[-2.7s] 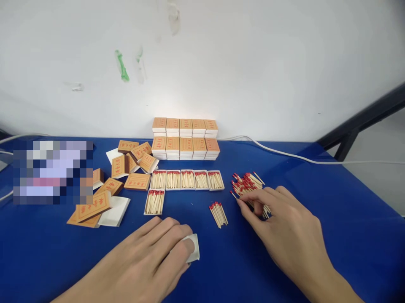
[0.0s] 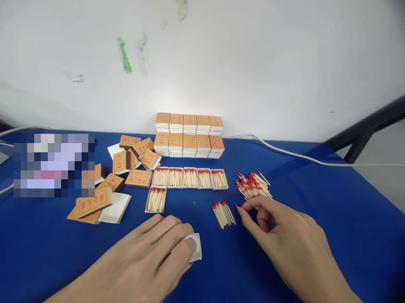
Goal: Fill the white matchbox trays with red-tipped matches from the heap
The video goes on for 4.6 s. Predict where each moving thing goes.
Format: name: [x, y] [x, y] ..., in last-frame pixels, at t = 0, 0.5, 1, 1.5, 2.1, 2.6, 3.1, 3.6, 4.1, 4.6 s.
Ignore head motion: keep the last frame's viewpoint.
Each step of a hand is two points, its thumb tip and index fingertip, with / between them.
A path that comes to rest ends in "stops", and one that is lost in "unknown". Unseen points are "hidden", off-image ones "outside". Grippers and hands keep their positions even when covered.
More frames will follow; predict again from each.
red-tipped match: [239, 208] [231, 214] hidden hidden hidden hidden hidden hidden hidden hidden
red-tipped match: hidden hidden [246, 199] [247, 201] [238, 220] [238, 215] [238, 215] [232, 211] hidden hidden
red-tipped match: hidden hidden hidden hidden hidden hidden hidden hidden [242, 198] [233, 208]
left hand: [185, 252]/[195, 244] [186, 252]/[195, 243] [185, 256]/[194, 245] [186, 254]/[194, 246] [186, 253]/[195, 246] [184, 253]/[195, 246] [183, 261]/[194, 245] [183, 260]/[194, 248] [182, 258]/[194, 246] [183, 257]/[195, 247]
right hand: [242, 207]/[247, 217] [250, 195]/[248, 201] [257, 200]/[252, 203] [256, 202]/[257, 212] [241, 207]/[245, 216] [237, 210]/[245, 222] [237, 206]/[244, 218] [241, 198]/[243, 207] [250, 198]/[248, 202] [235, 205]/[239, 214]

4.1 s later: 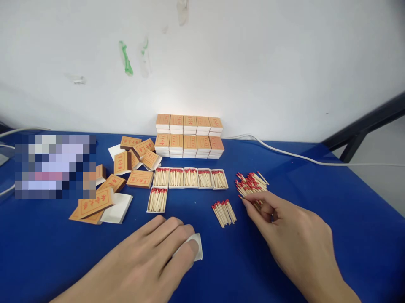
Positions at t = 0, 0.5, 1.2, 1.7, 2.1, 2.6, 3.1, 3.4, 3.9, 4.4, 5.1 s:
red-tipped match: [242, 198] [234, 208] [233, 211] hidden hidden hidden hidden hidden hidden hidden hidden
red-tipped match: hidden hidden [243, 196] [237, 200] [235, 210] hidden hidden hidden hidden hidden hidden
red-tipped match: hidden hidden hidden hidden hidden [244, 193] [234, 203] [235, 209] [235, 209] hidden hidden
red-tipped match: hidden hidden hidden hidden hidden hidden hidden hidden [266, 220] [264, 224] [242, 209]
right hand: [250, 197]/[248, 202] [236, 204]/[239, 213] [251, 195]/[247, 200] [245, 201]/[246, 209] [239, 209]/[240, 216] [248, 199]/[243, 195] [241, 205]/[243, 212] [246, 201]/[247, 208] [268, 220]/[271, 222] [268, 227]/[272, 232] [246, 206]/[250, 216]

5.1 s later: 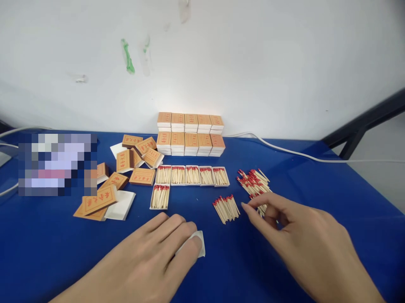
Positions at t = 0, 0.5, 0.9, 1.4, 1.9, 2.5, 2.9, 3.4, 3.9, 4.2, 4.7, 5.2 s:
red-tipped match: hidden [251, 202] [238, 205] [236, 204] [236, 204] hidden hidden hidden hidden hidden hidden hidden
red-tipped match: hidden hidden hidden hidden hidden [258, 201] [250, 201] [239, 206] [239, 206] [239, 206] hidden hidden
red-tipped match: hidden hidden hidden hidden hidden hidden hidden [256, 208] [257, 205] [251, 209] [240, 198] [237, 197]
left hand: [191, 252]/[200, 244] [191, 248]/[199, 243] [190, 253]/[198, 245] [188, 257]/[199, 245] [189, 261]/[198, 244] [190, 257]/[199, 244] [189, 254]/[199, 244] [187, 256]/[198, 244] [188, 260]/[198, 244] stops
right hand: [247, 202]/[251, 212] [265, 206]/[266, 217] [246, 205]/[248, 215] [238, 203]/[244, 213] [253, 194]/[259, 206] [263, 203]/[263, 204] [257, 202]/[255, 209] [268, 202]/[274, 213] [259, 207]/[263, 219] [258, 210]/[260, 220] [243, 201]/[248, 210] [240, 199]/[245, 212]

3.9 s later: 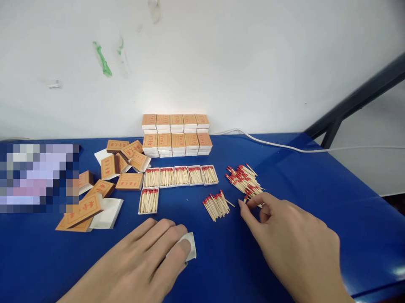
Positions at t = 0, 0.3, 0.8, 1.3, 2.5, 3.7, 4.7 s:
red-tipped match: [245, 200] [240, 205] [229, 195] [227, 194] hidden hidden hidden
left hand: [176, 263]/[189, 246] [176, 264]/[189, 246] [176, 262]/[189, 245] [175, 263]/[190, 245] [173, 264]/[188, 247] [181, 256]/[190, 244] [180, 247]/[189, 241]
right hand: [247, 202]/[252, 213] [246, 205]/[250, 215] [232, 197]/[238, 206] [229, 196]/[235, 208] [231, 193]/[238, 208] [254, 201]/[253, 204] [269, 209]/[269, 208]

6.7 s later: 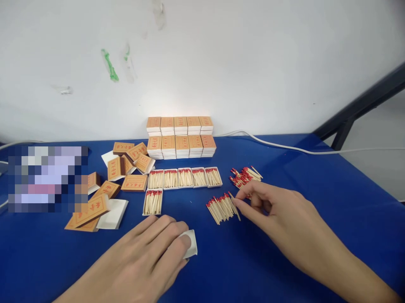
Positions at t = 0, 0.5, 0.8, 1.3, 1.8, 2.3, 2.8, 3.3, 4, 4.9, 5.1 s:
red-tipped match: [237, 212] [237, 212] [237, 212] [237, 212] [233, 202] [231, 204] hidden hidden hidden hidden hidden
red-tipped match: hidden hidden hidden hidden hidden [239, 186] [239, 187] [236, 189] [237, 204] [229, 201] [230, 202]
left hand: [182, 250]/[190, 247] [177, 253]/[192, 242] [177, 254]/[192, 241] [181, 252]/[193, 241] [179, 253]/[193, 240] [179, 255]/[192, 242] [181, 251]/[193, 239] [176, 256]/[191, 241] [175, 254]/[191, 241] [175, 257]/[192, 241] [176, 260]/[192, 241]
right hand: [236, 198]/[243, 206] [229, 196]/[237, 206] [228, 200]/[238, 213] [243, 192]/[247, 197] [236, 200]/[239, 203] [246, 188]/[246, 191] [247, 187]/[248, 191] [243, 186]/[246, 192] [241, 192]/[242, 196] [235, 195]/[240, 205] [234, 216]/[241, 219]

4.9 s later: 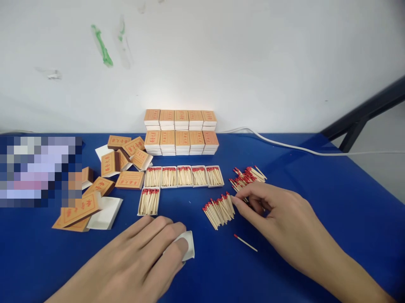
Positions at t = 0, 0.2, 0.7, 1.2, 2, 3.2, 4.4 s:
red-tipped match: [246, 242] [246, 242] [240, 206] [229, 201] hidden hidden hidden
red-tipped match: hidden hidden hidden [234, 186] [228, 204] [228, 204] hidden
left hand: [171, 263]/[189, 244] [172, 266]/[189, 244] [171, 259]/[189, 244] [172, 263]/[189, 245] [176, 256]/[191, 244] [173, 257]/[189, 243] [179, 255]/[189, 244]
right hand: [237, 197]/[242, 207] [235, 219]/[243, 223] [248, 209]/[250, 215] [239, 192]/[238, 196] [237, 197]/[237, 202] [239, 195]/[242, 200] [238, 195]/[240, 199]

